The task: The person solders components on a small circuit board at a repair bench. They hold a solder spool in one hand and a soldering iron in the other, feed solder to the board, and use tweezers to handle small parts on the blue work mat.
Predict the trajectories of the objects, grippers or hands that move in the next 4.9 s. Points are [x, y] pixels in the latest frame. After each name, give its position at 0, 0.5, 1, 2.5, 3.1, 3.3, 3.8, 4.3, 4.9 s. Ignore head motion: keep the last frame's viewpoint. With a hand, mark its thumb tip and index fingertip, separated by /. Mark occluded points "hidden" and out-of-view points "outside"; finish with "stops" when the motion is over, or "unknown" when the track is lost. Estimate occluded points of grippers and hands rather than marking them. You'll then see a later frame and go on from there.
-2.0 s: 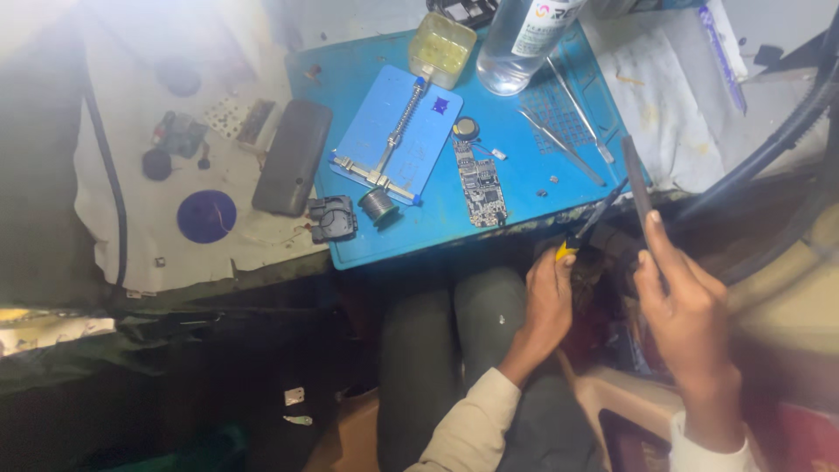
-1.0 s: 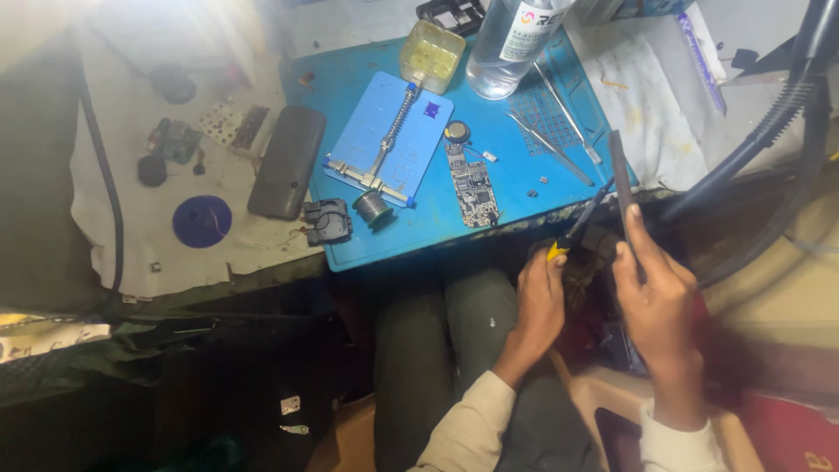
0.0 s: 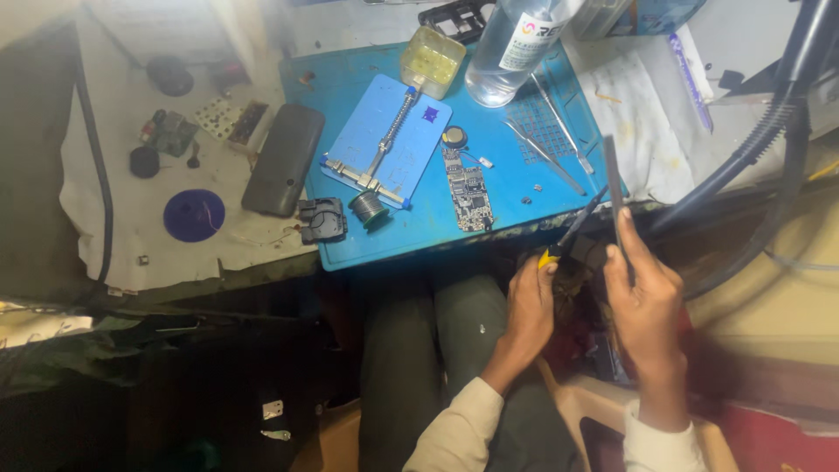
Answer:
yellow-handled soldering iron: [551, 257] [548, 257] [547, 257] [553, 256] [555, 254] [552, 255] [547, 253] [544, 249] [524, 317]
flat metal file: [620, 214] [615, 211] [612, 207] [615, 204] [620, 203] [621, 204] [667, 221] [619, 136] [619, 136]
left hand: [549, 261]/[550, 262] [549, 263]/[550, 262] [545, 263]/[546, 261] [551, 262]/[552, 256] [555, 259]/[554, 251] [553, 261]/[555, 254] [549, 255]/[549, 256] [545, 255]/[545, 253] [526, 346]/[538, 319]
right hand: [611, 247]/[624, 206] [603, 253]/[618, 214] [604, 256]/[617, 219] [609, 246]/[617, 202] [614, 239]/[622, 195] [617, 240]/[622, 200] [657, 264]/[670, 226] [634, 162]/[655, 145] [567, 391]/[505, 334]

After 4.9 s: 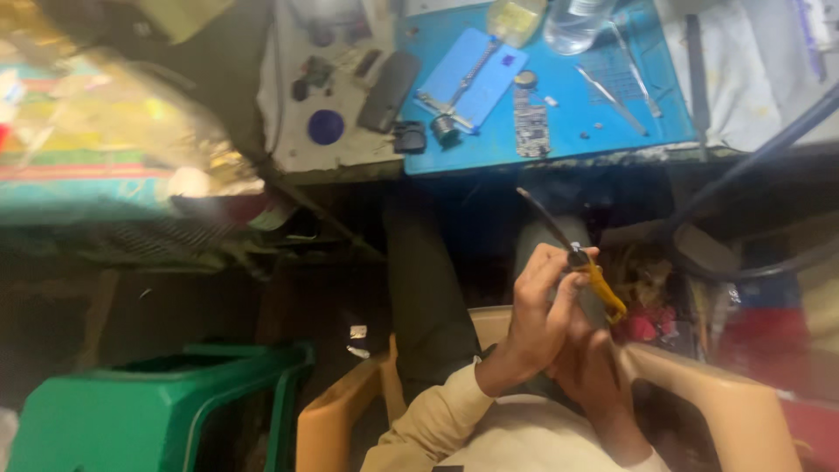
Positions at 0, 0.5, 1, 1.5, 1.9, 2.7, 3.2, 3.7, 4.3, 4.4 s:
yellow-handled soldering iron: [582, 261] [571, 208] [632, 211] [640, 217] [631, 222] [597, 141] [581, 163] [699, 189] [669, 226] [666, 225]
green solder wire spool: [446, 130] [446, 130] [451, 144] [456, 157] [450, 167] [518, 192] [525, 210] [468, 189] [480, 167] [479, 164]
left hand: [576, 279]/[590, 255] [564, 236]/[559, 202] [460, 168]/[444, 129] [465, 175]/[454, 144] [463, 182]/[431, 167] [514, 211]/[490, 170] [519, 223]/[510, 198] [473, 207]/[435, 178] [489, 188]/[464, 158] [491, 186]/[465, 157]
right hand: [616, 336]/[567, 286] [625, 224]/[591, 206] [675, 230]/[638, 225] [686, 234]/[653, 221] [676, 247]/[644, 229] [566, 220]/[603, 177] [563, 208]/[587, 192] [701, 232]/[723, 207] [708, 249]/[692, 233] [707, 247]/[692, 233]

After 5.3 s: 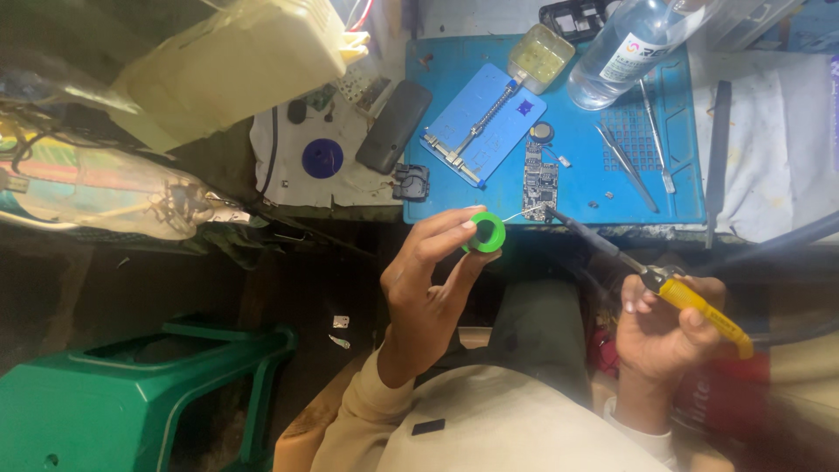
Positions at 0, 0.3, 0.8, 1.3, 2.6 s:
green solder wire spool: [484, 233] [485, 238] [485, 247] [493, 252] [498, 256]
left hand: [493, 248]/[471, 223] [494, 253]/[473, 227] [494, 264]/[473, 239] [501, 268]/[481, 243] [509, 269]/[488, 249]
right hand: [692, 312]/[681, 297] [696, 317]/[683, 299] [699, 322]/[683, 299] stops

